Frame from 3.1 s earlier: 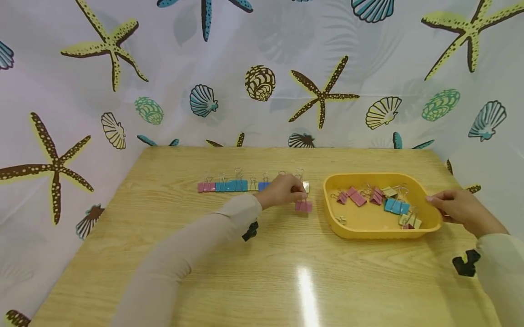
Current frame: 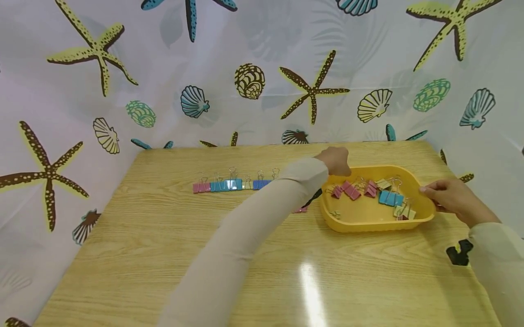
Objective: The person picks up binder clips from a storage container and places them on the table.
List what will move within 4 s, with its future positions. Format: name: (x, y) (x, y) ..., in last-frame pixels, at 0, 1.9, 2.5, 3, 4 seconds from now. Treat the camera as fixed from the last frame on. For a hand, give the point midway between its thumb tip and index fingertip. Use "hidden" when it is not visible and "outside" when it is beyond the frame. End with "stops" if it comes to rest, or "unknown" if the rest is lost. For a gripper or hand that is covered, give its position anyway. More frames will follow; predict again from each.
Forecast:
small pink binder clip: (337, 192) (345, 195) (339, 187) (333, 179) (282, 204)
left hand: (344, 172) (343, 180) (347, 182) (332, 170) (286, 194)

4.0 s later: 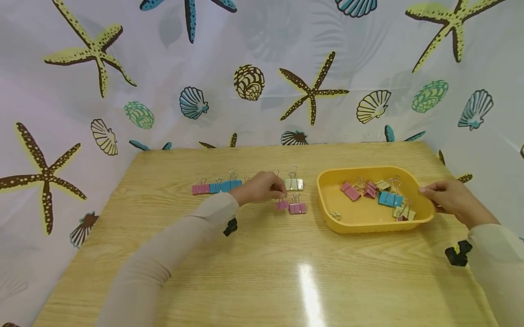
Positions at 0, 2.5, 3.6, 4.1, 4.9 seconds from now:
left hand: (286, 195) (329, 176) (371, 174) (366, 178) (362, 183)

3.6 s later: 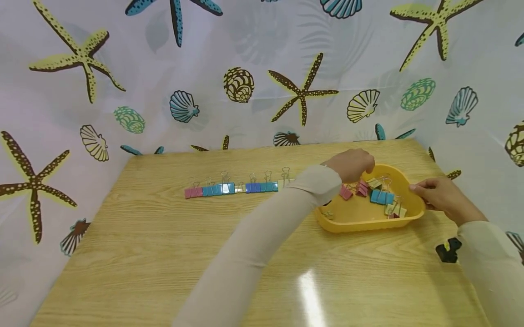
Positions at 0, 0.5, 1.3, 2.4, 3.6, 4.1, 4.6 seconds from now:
large pink binder clip: (346, 193) (346, 193) (347, 195) (361, 204) (284, 195) (258, 209) (260, 210)
left hand: (361, 173) (357, 177) (353, 182) (366, 190) (287, 179) (265, 191) (265, 193)

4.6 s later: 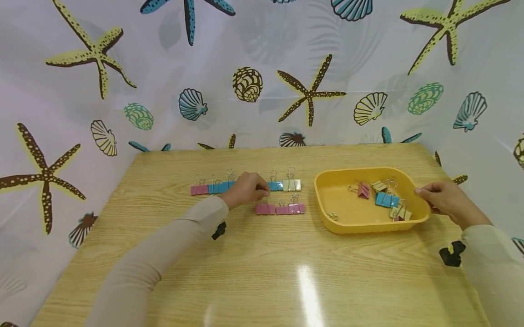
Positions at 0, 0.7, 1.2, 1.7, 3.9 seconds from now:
left hand: (271, 192) (272, 193) (272, 193) (278, 179) (364, 183)

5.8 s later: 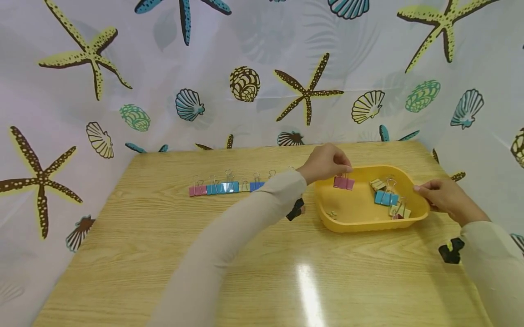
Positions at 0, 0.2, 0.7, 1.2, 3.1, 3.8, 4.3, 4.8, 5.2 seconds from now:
pink binder clip: (344, 183) (329, 185) (276, 189) (244, 202) (249, 212) stops
left hand: (347, 170) (332, 171) (283, 176) (250, 190) (255, 189) (336, 168) (344, 200) (344, 208) (341, 205)

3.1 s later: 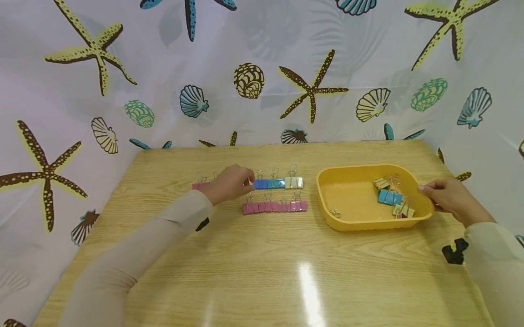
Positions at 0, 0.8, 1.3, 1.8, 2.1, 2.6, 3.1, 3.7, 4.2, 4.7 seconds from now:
small yellow binder clip: (336, 213) (336, 213) (336, 213) (337, 212) (338, 211) (340, 210) (322, 185) (253, 188) (234, 209) (236, 211)
left hand: (258, 186) (340, 166) (348, 199) (347, 207) (344, 203) (348, 194) (322, 175) (260, 182) (239, 197) (241, 200)

